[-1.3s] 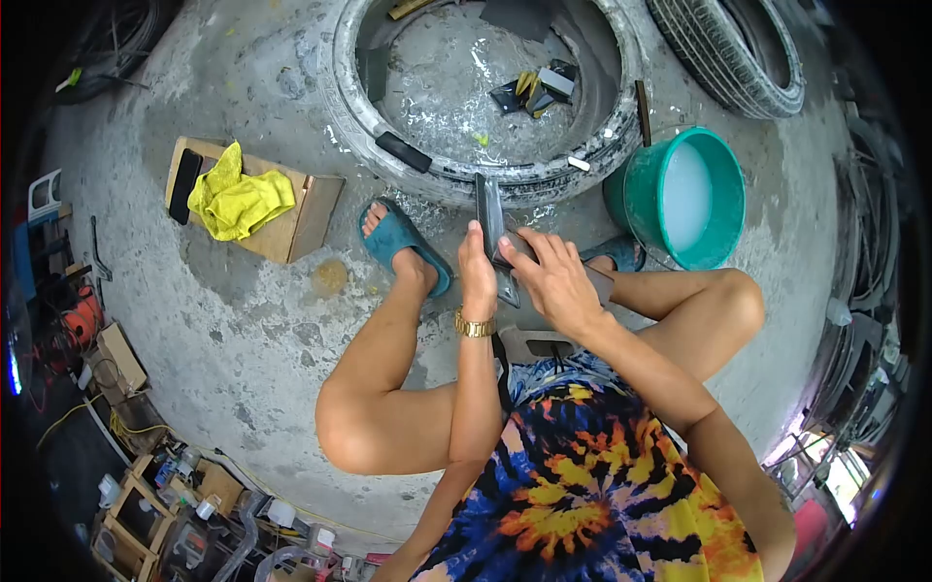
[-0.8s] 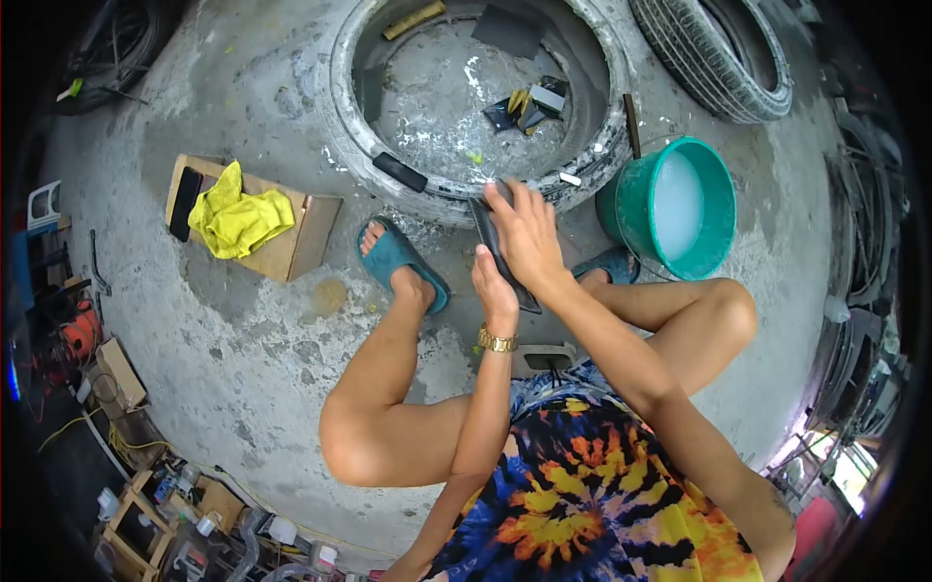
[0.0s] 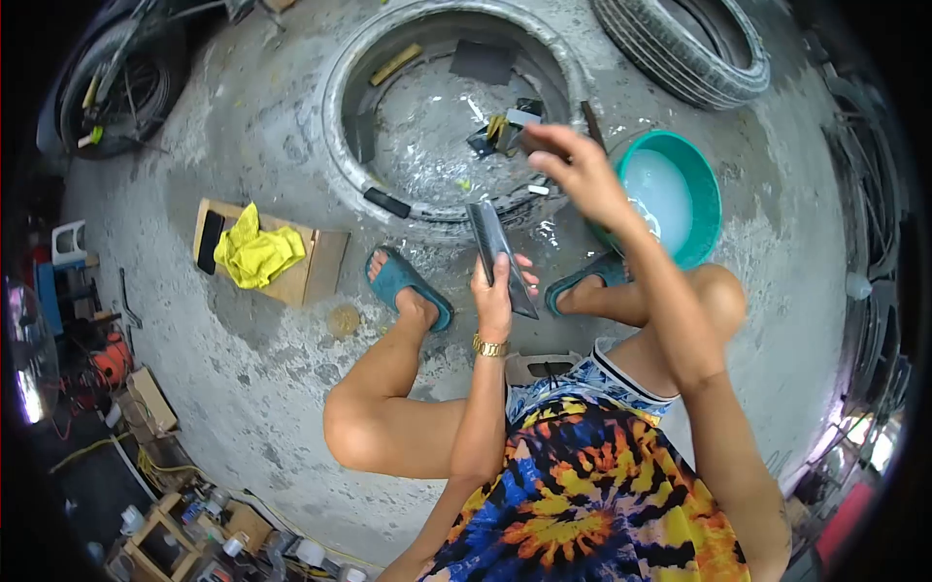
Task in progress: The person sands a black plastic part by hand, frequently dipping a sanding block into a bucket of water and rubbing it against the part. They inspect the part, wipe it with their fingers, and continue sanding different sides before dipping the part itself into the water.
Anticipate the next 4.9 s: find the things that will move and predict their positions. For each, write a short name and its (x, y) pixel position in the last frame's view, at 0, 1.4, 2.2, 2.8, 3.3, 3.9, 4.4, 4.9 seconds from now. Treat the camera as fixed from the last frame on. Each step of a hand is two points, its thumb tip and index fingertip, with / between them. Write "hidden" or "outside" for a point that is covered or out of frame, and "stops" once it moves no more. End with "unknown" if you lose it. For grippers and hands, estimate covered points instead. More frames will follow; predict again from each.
black plastic part: (498, 256) (671, 218) (644, 275) (615, 268) (595, 281) (625, 347) (633, 352) (551, 331)
dark sanding block: (556, 151) (720, 270) (739, 279) (684, 299) (664, 345) (677, 365) (683, 366) (622, 344)
left hand: (500, 252)/(511, 251) (667, 198)/(661, 230) (642, 273)/(636, 279) (605, 271)/(612, 265) (603, 295)/(583, 249) (624, 301)/(607, 269) (620, 271)/(609, 279) (507, 326)/(551, 284)
right hand: (535, 159)/(528, 127) (690, 260)/(685, 228) (703, 264)/(724, 224) (647, 305)/(632, 280) (648, 361)/(617, 323) (681, 377)/(627, 361) (688, 375)/(635, 366) (616, 350)/(575, 341)

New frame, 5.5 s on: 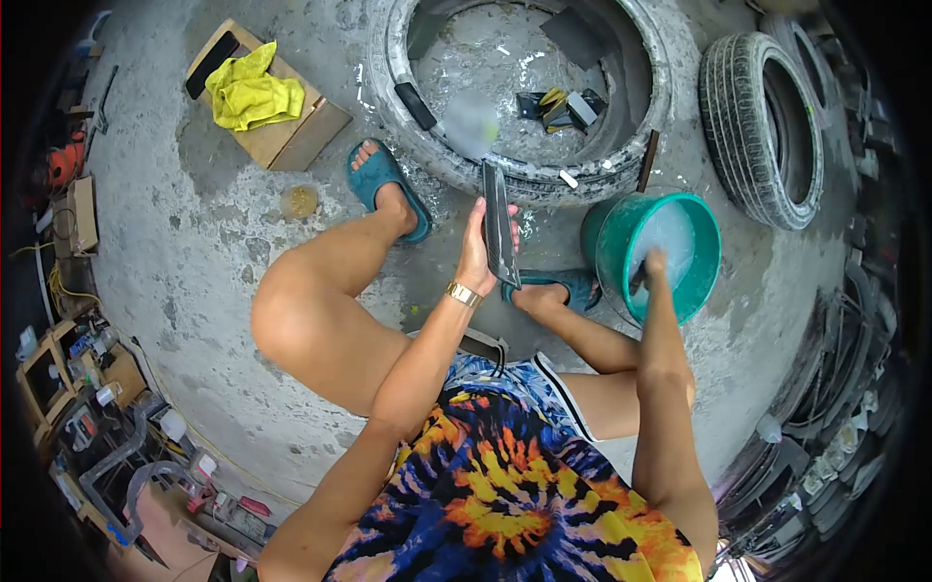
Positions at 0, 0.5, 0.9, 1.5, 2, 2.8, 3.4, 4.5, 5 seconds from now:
dark sanding block: (641, 276) (618, 261) (524, 210) (524, 203) (521, 188) (519, 185) (522, 181) (524, 199) (525, 207)
left hand: (477, 196)/(515, 209) (479, 197)/(516, 217) (484, 202)/(518, 196) (480, 207)/(518, 208) (495, 224)/(509, 205) (480, 210)/(515, 202) (488, 205)/(520, 206) stops
right hand: (645, 241)/(646, 243) (607, 230)/(619, 211) (504, 213)/(516, 179) (502, 216)/(512, 181) (500, 205)/(509, 170) (502, 205)/(507, 168) (503, 201)/(510, 165) (504, 198)/(513, 168) (507, 206)/(518, 174)

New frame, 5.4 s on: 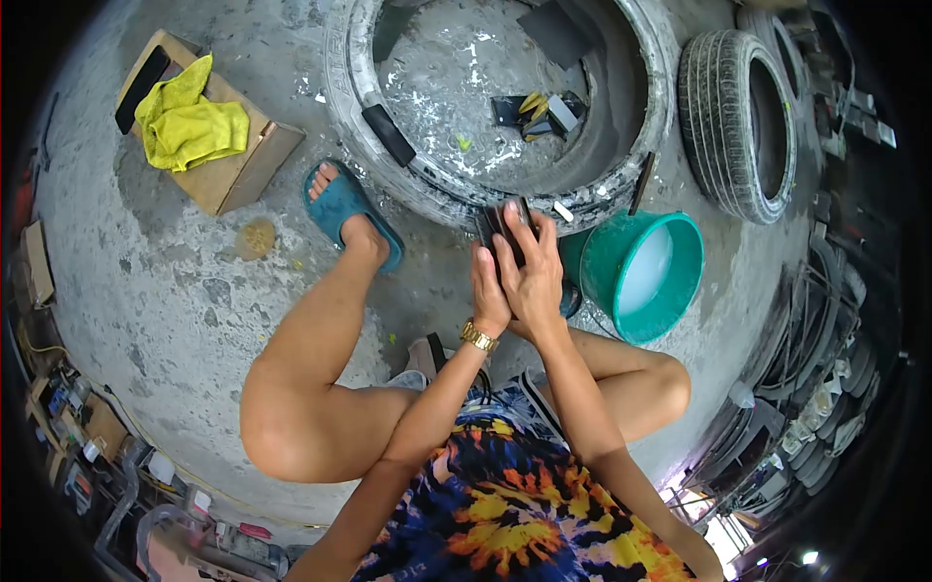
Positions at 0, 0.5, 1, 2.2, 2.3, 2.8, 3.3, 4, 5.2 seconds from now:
black plastic part: (495, 250) (495, 253) (491, 250) (492, 252) (487, 246) (491, 254) (491, 253) (489, 251) (493, 273)
dark sanding block: (521, 239) (524, 251) (523, 248) (526, 252) (524, 227) (524, 252) (523, 245) (523, 241) (550, 279)
left hand: (483, 251)/(504, 239) (479, 249)/(501, 235) (487, 253)/(498, 236) (485, 253)/(498, 241) (497, 256)/(498, 239) (481, 250)/(502, 237) (475, 248)/(502, 236) (475, 252)/(500, 243) (470, 235)/(497, 253)
right hand: (500, 246)/(512, 211) (503, 255)/(514, 222) (499, 258)/(512, 222) (500, 258)/(513, 221) (498, 249)/(510, 210) (498, 257)/(510, 222) (505, 251)/(515, 214) (499, 246)/(510, 210) (517, 278)/(495, 212)

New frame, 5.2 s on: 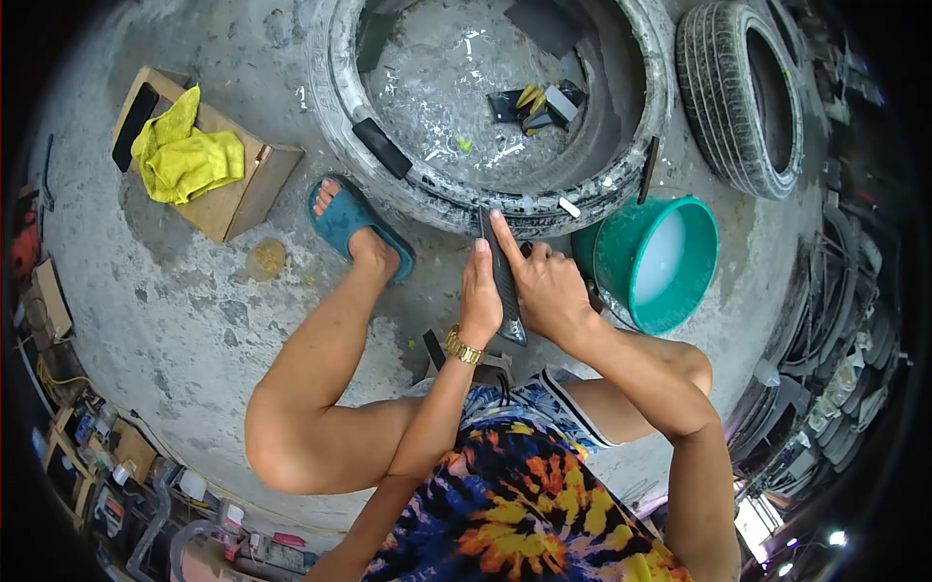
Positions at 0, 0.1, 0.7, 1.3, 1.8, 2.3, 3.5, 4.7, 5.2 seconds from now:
black plastic part: (502, 276) (502, 274) (475, 274) (503, 250) (503, 248) (501, 252) (472, 279) stops
dark sanding block: (561, 279) (566, 279) (574, 261) (529, 252) (533, 270) (531, 242) (519, 297) (538, 239) (544, 250)
left hand: (475, 242)/(505, 256) (479, 243)/(502, 246) (454, 224)/(497, 256) (490, 244)/(508, 242) (488, 244)/(508, 245) (487, 245)/(508, 244) (461, 223)/(485, 245) (458, 226)/(479, 261) (462, 229)/(476, 266)
right hand: (528, 280)/(498, 216) (529, 287)/(505, 202) (559, 269)/(559, 231) (504, 249)/(514, 211) (509, 266)/(517, 230) (506, 256)/(512, 221) (500, 287)/(487, 257) (500, 257)/(497, 223) (504, 278)/(496, 238)

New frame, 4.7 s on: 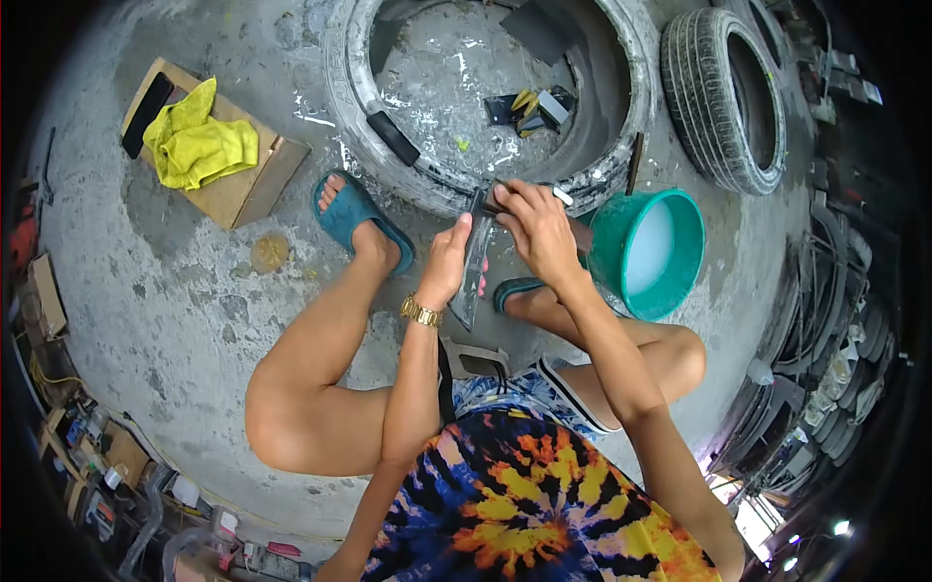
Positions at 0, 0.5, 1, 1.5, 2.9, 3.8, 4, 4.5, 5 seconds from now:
black plastic part: (473, 259) (476, 263) (474, 262) (476, 261) (641, 264) (693, 333) (685, 337) (666, 321) (683, 333)
dark sanding block: (536, 221) (542, 231) (537, 271) (530, 279) (790, 334) (715, 344) (720, 339) (705, 346) (675, 387)
left hand: (462, 210)/(481, 244) (466, 212)/(478, 250) (468, 208)/(484, 239) (466, 209)/(481, 249) (656, 263)/(642, 262) (724, 311)/(684, 326) (715, 316)/(676, 328) (687, 308)/(679, 286) (703, 317)/(701, 298)
right hand: (501, 239)/(499, 207) (505, 259)/(498, 220) (500, 267)/(492, 236) (499, 263)/(499, 235) (793, 333)/(801, 320) (691, 334)/(714, 337) (702, 322)/(727, 322) (705, 339)/(712, 307) (686, 389)/(669, 354)

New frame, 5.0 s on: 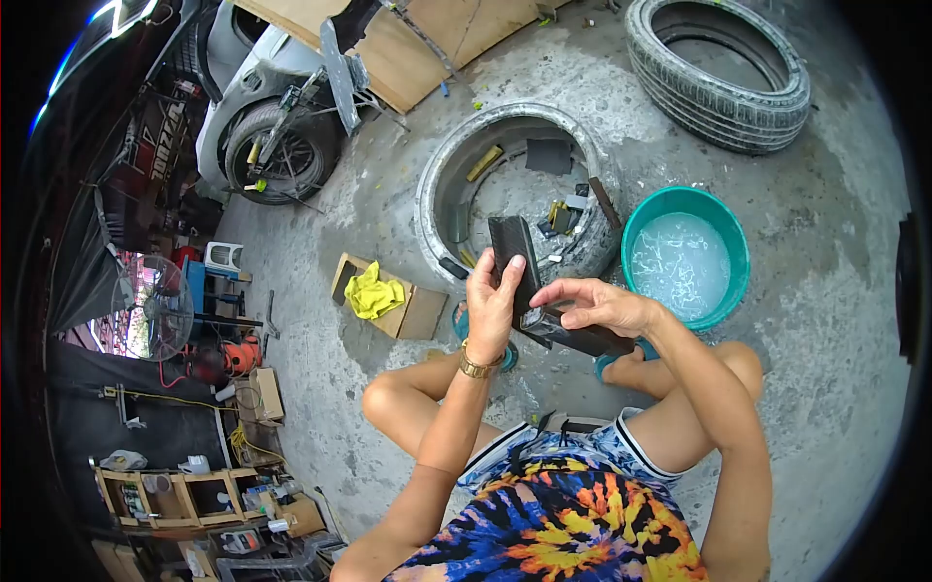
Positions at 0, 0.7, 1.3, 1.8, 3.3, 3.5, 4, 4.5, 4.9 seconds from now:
black plastic part: (520, 278) (531, 331) (533, 336) (509, 329) (497, 317) (494, 319) (490, 317) (496, 314) (504, 312)
dark sanding block: (577, 333) (608, 364) (603, 365) (579, 354) (522, 308) (517, 310) (518, 335) (521, 327) (534, 316)
left hand: (520, 259)/(520, 249) (505, 273)/(501, 276) (484, 250)/(507, 264) (470, 308)/(523, 300) (481, 316)/(500, 305) (479, 321)/(496, 306) (457, 320)/(494, 304) (455, 315)/(504, 298) (472, 308)/(505, 295)
right hand: (562, 324)/(533, 301) (598, 368)/(558, 352) (597, 368)/(558, 356) (569, 348)/(542, 336) (508, 314)/(499, 296) (501, 315)/(495, 296) (497, 328)/(486, 310) (502, 331)/(495, 313) (514, 314)/(508, 297)

